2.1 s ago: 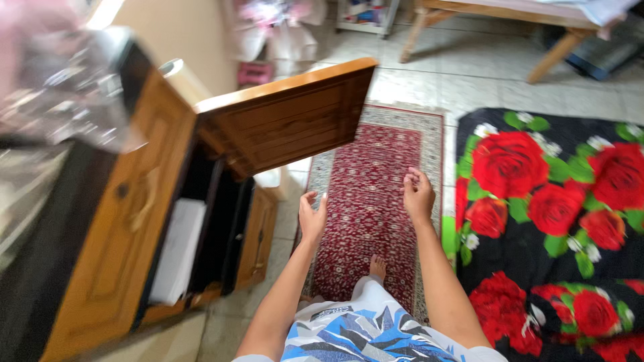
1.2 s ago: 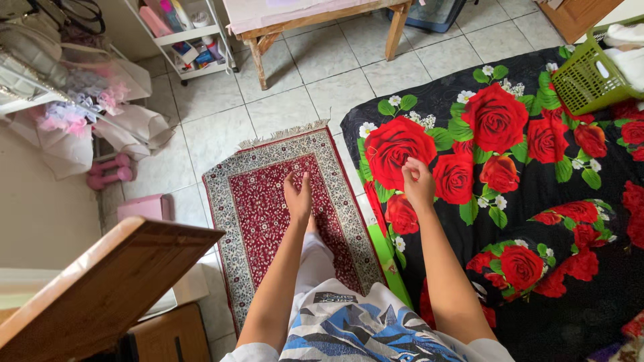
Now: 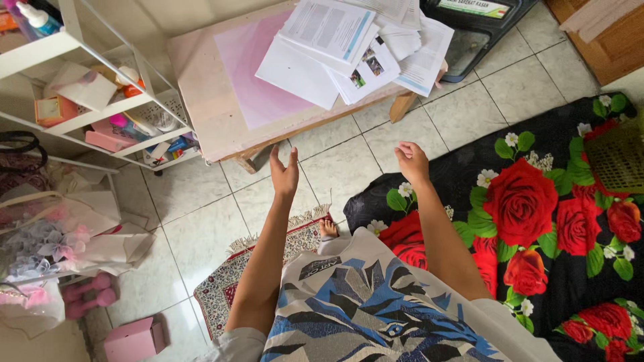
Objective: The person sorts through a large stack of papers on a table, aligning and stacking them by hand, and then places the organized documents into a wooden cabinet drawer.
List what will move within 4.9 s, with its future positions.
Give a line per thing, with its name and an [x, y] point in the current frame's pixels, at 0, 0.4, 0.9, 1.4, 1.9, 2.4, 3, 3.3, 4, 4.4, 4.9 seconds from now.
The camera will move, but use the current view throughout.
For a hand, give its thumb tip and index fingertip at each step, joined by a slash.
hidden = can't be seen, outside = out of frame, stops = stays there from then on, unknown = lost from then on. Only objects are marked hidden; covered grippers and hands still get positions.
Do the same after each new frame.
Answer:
stack of papers with blue-header document: [327, 27] [327, 27] [327, 27] [321, 32] [320, 19] [340, 14] [334, 30] [320, 20] [283, 8] [264, 12] [267, 43]
left hand: [294, 150]/[275, 146] [285, 92]/[267, 94] [299, 60]/[280, 64] [293, 69]/[277, 76] [307, 62]/[288, 60] [325, 27]/[317, 0] [318, 66]/[309, 46] [321, 48]/[315, 20] [264, 17]/[264, 23] [239, 14]/[241, 17] [250, 62]/[245, 60]
right hand: [395, 149]/[401, 144] [390, 86]/[395, 84] [376, 51]/[378, 49] [363, 36]/[369, 32] [362, 30]/[365, 28] [370, 11]/[371, 9] [378, 37]/[379, 36] [353, 28]/[347, 20] [323, 21]/[330, 1] [287, 18]/[286, 10] [287, 43]/[287, 45]

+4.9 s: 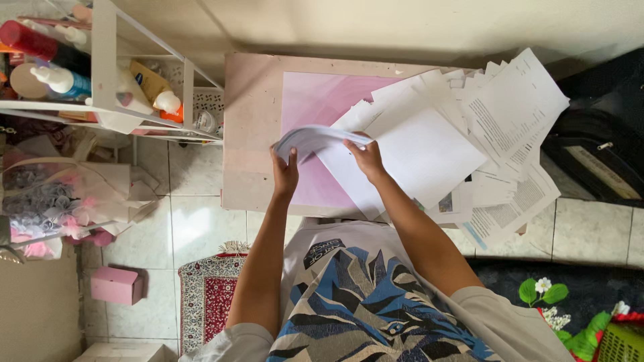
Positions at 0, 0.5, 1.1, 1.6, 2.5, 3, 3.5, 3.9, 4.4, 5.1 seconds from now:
stack of papers with blue-header document: [320, 138] [323, 154] [300, 164] [317, 161] [322, 157] [318, 159] [310, 159] [314, 153] [315, 147] [317, 135]
blank white sheet: [423, 153] [423, 153] [417, 134] [413, 132] [404, 106] [389, 63] [327, 111] [319, 116] [316, 116] hidden
left hand: [293, 150]/[288, 142] [302, 152]/[299, 152] [291, 159]/[289, 164] [302, 153]/[301, 155] [299, 157]/[296, 158] [295, 155]/[299, 162] [282, 155]/[297, 162] [288, 151]/[297, 156] [292, 153]/[291, 154] [301, 157]/[294, 148]
right hand: [344, 141]/[344, 138] [380, 146]/[384, 143] [424, 167]/[444, 153] [430, 167]/[440, 161] [440, 166]/[448, 162] [363, 162]/[364, 159] [318, 187]/[324, 190] [312, 191]/[317, 191] [308, 201]/[317, 192] [348, 151]/[358, 135]

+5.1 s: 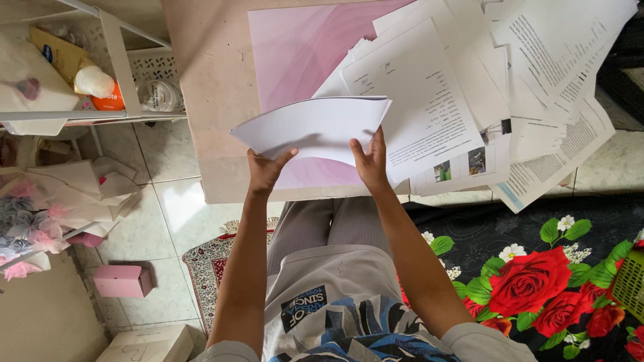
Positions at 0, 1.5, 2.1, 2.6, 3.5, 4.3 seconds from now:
stack of papers with blue-header document: [314, 126] [298, 146] [296, 142] [285, 150] [282, 151] [279, 152]
printed letter sheet: [415, 99] [402, 116] [401, 113] [345, 121] [342, 123] [339, 123]
left hand: [295, 150]/[285, 138] [284, 156]/[274, 159] [278, 156]/[270, 152] [282, 158]/[275, 155] stops
right hand: [353, 139]/[365, 117] [428, 143]/[463, 135] [449, 140]/[448, 128] [390, 144]/[398, 124] [387, 147]/[397, 137] [383, 141]/[398, 139]

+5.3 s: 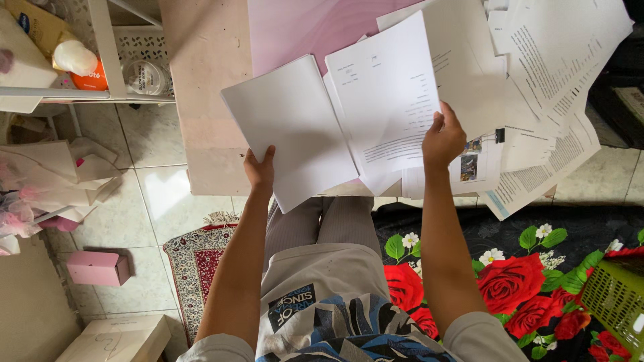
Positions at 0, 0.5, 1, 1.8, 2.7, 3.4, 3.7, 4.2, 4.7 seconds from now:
printed letter sheet: [384, 96] [384, 102] [386, 101] [387, 105] [378, 101] [304, 124] [294, 131] [296, 130] [288, 133]
left hand: [273, 146]/[265, 144] [272, 146]/[265, 144] [272, 146]/[265, 143] [273, 147]/[266, 144] [272, 145]/[265, 142] [249, 141]/[261, 137] [272, 147]/[265, 140] [273, 149]/[266, 140] [266, 152]/[259, 144]
right hand: [438, 113]/[442, 102] [412, 138]/[445, 136] [413, 139]/[448, 140] [412, 143]/[449, 142] [427, 141]/[430, 131] [362, 149]/[361, 141] [369, 141]/[375, 139] [412, 144]/[452, 141] [414, 143]/[454, 142]

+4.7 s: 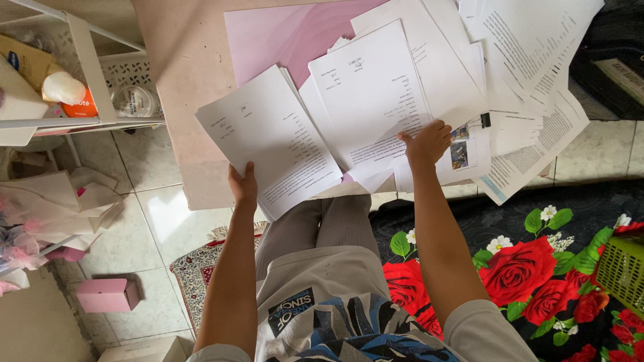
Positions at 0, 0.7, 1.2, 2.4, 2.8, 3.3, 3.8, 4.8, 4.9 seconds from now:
stack of papers with blue-header document: [270, 141] [270, 142] [264, 150] [273, 141] [272, 139] [273, 152] [288, 149] [312, 114] [312, 123]
printed letter sheet: [372, 96] [369, 99] [332, 109] [273, 141] [272, 139] hidden hidden hidden hidden
printed letter sheet: hidden hidden [405, 102] [366, 100] [361, 94] [295, 119] [288, 152] hidden hidden
left hand: [250, 163]/[242, 155] [251, 162]/[245, 156] [252, 158]/[248, 155] [254, 156]/[247, 155] [253, 156]/[245, 154] [236, 159]/[243, 158] [270, 170]/[266, 165] [298, 153]/[250, 132] [292, 144]/[253, 120]
right hand: [397, 135]/[437, 129] [410, 131]/[423, 128] [381, 138]/[384, 129] [404, 134]/[430, 132] [415, 129]/[419, 127] [360, 138]/[361, 135] [326, 142]/[361, 109] [345, 132]/[353, 105] [345, 127]/[353, 100]

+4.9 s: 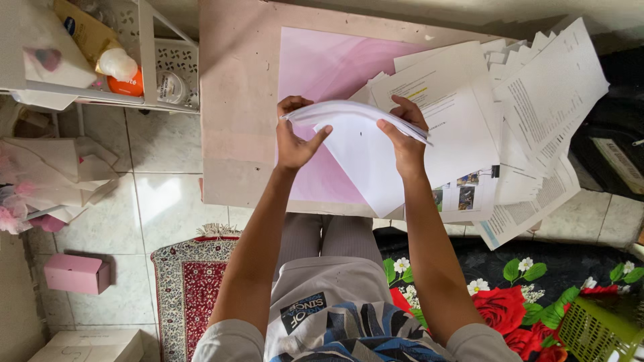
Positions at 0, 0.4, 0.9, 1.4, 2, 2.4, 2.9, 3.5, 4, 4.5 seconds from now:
stack of papers with blue-header document: [352, 113] [357, 115] [328, 108] [331, 159] [319, 158] [323, 161] [313, 167] [322, 174] [349, 113] [354, 119]
sheet with yellow highlight: [440, 116] [440, 116] [440, 116] [440, 116] [446, 94] [462, 93] [415, 128] [323, 177] [394, 132] [396, 145]
left hand: [331, 127]/[301, 97] [328, 119]/[315, 117] [295, 130]/[293, 125] [317, 173]/[306, 169] [313, 177]/[301, 177] [318, 179]/[305, 179] [309, 180]/[304, 184] [311, 199]/[307, 194] [342, 178]/[342, 175] [346, 155]/[343, 151]
right hand: [380, 123]/[391, 101] [380, 124]/[388, 110] [361, 126]/[363, 121] [366, 145]/[373, 148] [428, 137]/[457, 127] [443, 133]/[453, 131] [419, 145]/[417, 138] [353, 176]/[366, 160] [395, 121]/[395, 106] [387, 102]/[381, 90]

